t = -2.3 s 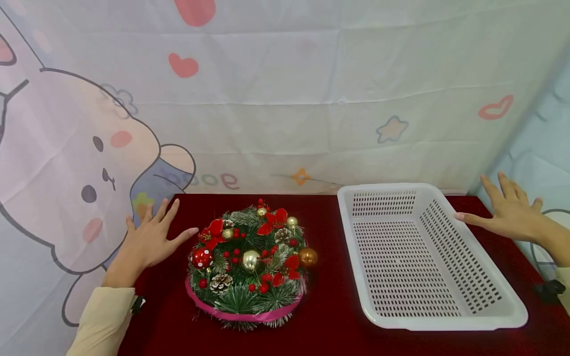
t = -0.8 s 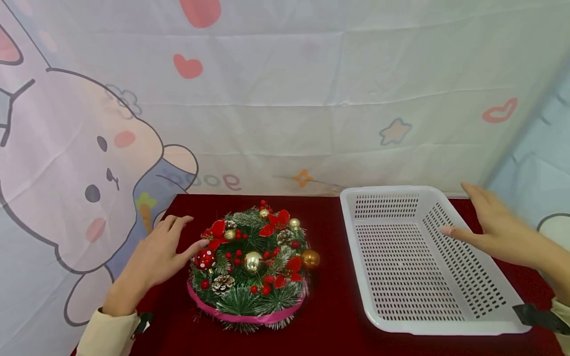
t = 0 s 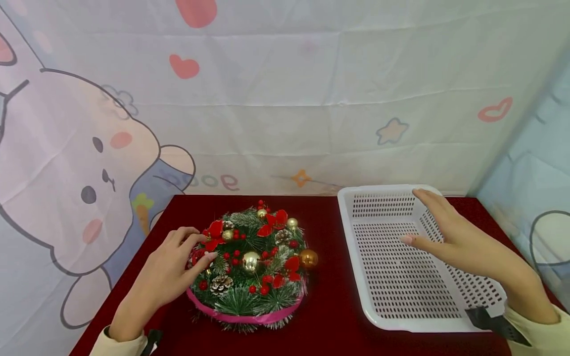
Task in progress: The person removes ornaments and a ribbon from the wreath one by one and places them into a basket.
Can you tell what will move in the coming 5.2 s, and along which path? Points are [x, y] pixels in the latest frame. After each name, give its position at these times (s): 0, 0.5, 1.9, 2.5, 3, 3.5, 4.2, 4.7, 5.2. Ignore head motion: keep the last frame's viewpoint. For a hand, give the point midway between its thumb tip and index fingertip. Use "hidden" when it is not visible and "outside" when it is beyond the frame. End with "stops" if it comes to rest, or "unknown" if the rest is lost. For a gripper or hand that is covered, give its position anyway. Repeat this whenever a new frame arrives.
left hand: [215, 245] [223, 252] [242, 281] [242, 283] [243, 286] stops
right hand: [399, 212] [369, 221] [296, 235] [265, 243] [253, 244] [247, 242] [242, 247] [237, 253] [244, 263]

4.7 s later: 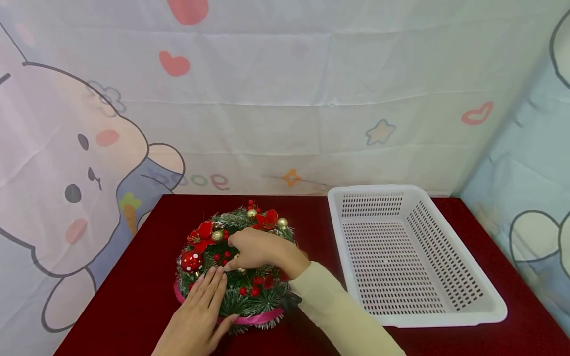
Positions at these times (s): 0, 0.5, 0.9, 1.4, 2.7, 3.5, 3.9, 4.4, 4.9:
large shiny pale gold ball ornament: [241, 263] [241, 263] [240, 262] [238, 259] [241, 254] [261, 247] [267, 244] [277, 236] [288, 227]
right hand: [228, 253] [235, 263] [239, 268] [235, 263] [239, 251] [258, 246] [265, 243] [275, 237] [285, 228]

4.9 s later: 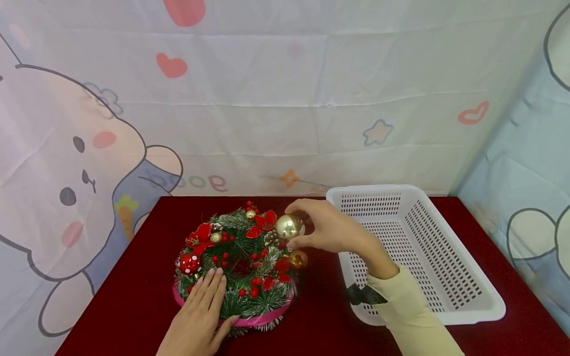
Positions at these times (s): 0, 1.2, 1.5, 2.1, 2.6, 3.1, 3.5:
large shiny pale gold ball ornament: [288, 227] [324, 204] [333, 202] [345, 200] [352, 200] [356, 199] [356, 203]
right hand: [285, 229] [319, 205] [328, 203] [341, 202] [346, 201] [351, 201] [351, 204]

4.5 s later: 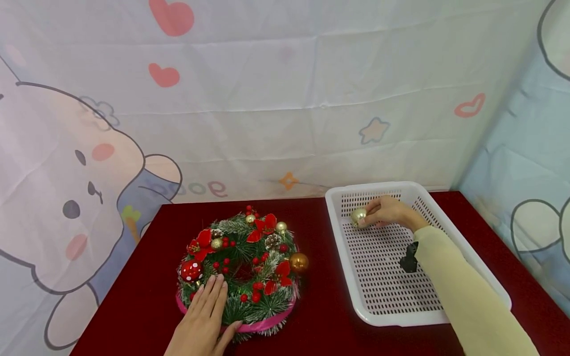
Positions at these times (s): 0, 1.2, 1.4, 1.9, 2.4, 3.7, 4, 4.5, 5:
large shiny pale gold ball ornament: [360, 218] [362, 230] stops
right hand: [354, 216] [341, 206] [333, 207] [315, 213] [296, 222] [283, 244] [291, 248] [299, 251] [298, 246]

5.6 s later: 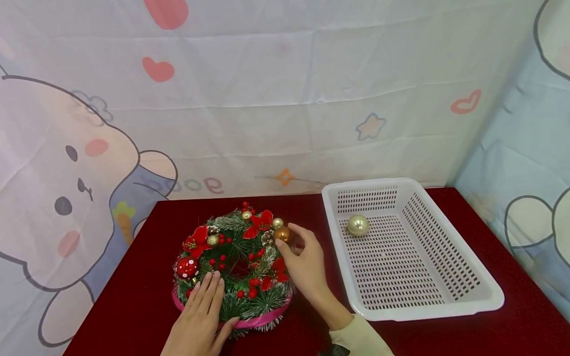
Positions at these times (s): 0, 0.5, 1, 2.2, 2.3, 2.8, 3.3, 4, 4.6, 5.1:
shiny amber ball ornament: [283, 235] [271, 232] [265, 234] [265, 231] [265, 227] [275, 217] [297, 205] [330, 197] [351, 191] [363, 186]
right hand: [280, 229] [269, 226] [263, 229] [263, 222] [264, 220] [274, 210] [295, 203] [326, 197] [344, 191] [356, 184]

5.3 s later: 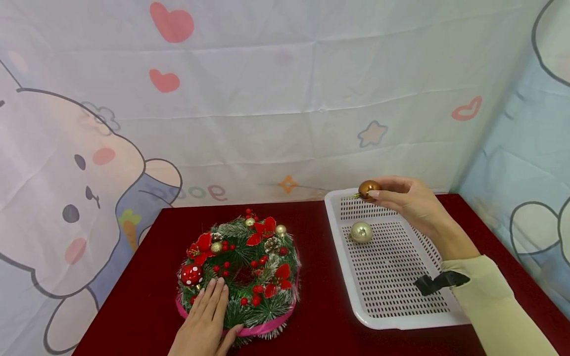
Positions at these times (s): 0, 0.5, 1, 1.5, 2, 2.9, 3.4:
shiny amber ball ornament: [370, 191] [377, 190] [375, 200] [382, 210] [385, 217] [382, 221] [379, 220]
right hand: [363, 190] [372, 189] [369, 195] [374, 206] [378, 214] [379, 216] [376, 199]

